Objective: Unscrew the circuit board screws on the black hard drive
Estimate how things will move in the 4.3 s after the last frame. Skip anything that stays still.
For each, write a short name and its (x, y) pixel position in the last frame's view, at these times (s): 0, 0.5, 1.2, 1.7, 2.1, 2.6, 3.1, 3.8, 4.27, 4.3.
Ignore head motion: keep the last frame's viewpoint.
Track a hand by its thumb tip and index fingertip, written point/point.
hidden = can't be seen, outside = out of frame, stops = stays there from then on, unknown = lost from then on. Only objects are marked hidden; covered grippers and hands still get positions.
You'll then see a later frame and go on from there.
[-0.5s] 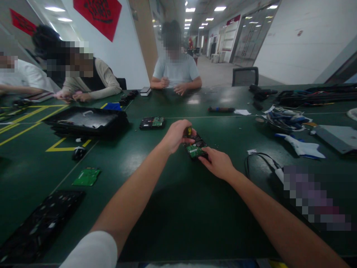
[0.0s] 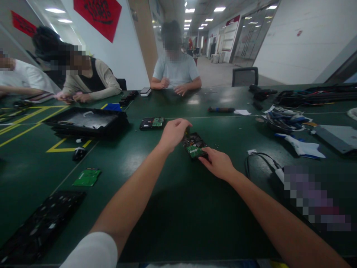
yellow and black screwdriver: (187, 132) (190, 133) (187, 131) (187, 131) (186, 131) (187, 130) (189, 127) (187, 126) (191, 124) (191, 124)
left hand: (189, 122)/(192, 127) (193, 123)/(194, 128) (188, 123)/(192, 128) (191, 123)/(194, 128) (190, 122)/(193, 129) (190, 122)/(189, 123) (189, 120)/(194, 120) (194, 125)/(190, 121) (191, 125)/(196, 117) (191, 125)/(196, 117)

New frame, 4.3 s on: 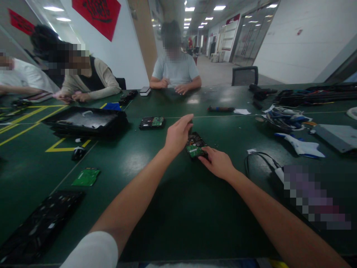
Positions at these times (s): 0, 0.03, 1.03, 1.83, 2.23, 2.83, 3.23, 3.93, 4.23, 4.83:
left hand: (190, 124)/(196, 116) (190, 125)/(195, 116) (189, 125)/(194, 115) (189, 126)/(192, 115) (188, 127)/(193, 119) (188, 130)/(195, 129) (193, 128)/(194, 121) (189, 127)/(194, 116) stops

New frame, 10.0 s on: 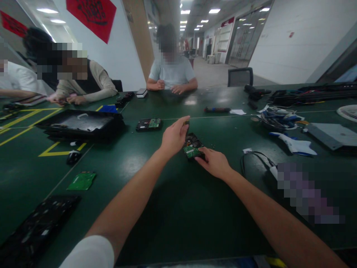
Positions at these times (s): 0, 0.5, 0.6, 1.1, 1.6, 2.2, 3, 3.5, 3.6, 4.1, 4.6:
yellow and black screwdriver: (186, 125) (183, 127) (182, 127) (186, 127) (186, 128) (182, 128) stops
left hand: (187, 126)/(190, 117) (190, 128)/(192, 122) (188, 127)/(191, 122) (187, 129)/(194, 120) (192, 132)/(194, 124) (192, 128)/(186, 123) (185, 123)/(188, 123) (185, 125)/(187, 124) (185, 124)/(185, 125) (185, 123)/(186, 124) (186, 122)/(186, 123)

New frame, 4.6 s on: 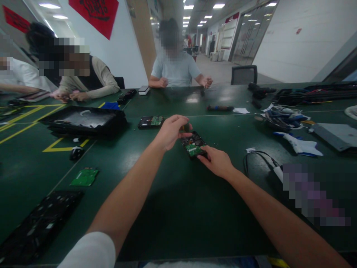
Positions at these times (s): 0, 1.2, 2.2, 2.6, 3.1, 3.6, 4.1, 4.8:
left hand: (189, 119)/(189, 121) (189, 120)/(188, 121) (191, 119)/(193, 120) (188, 123)/(189, 115) (193, 127)/(191, 122) (191, 126)/(190, 107) (188, 127)/(193, 112) (193, 129)/(191, 116)

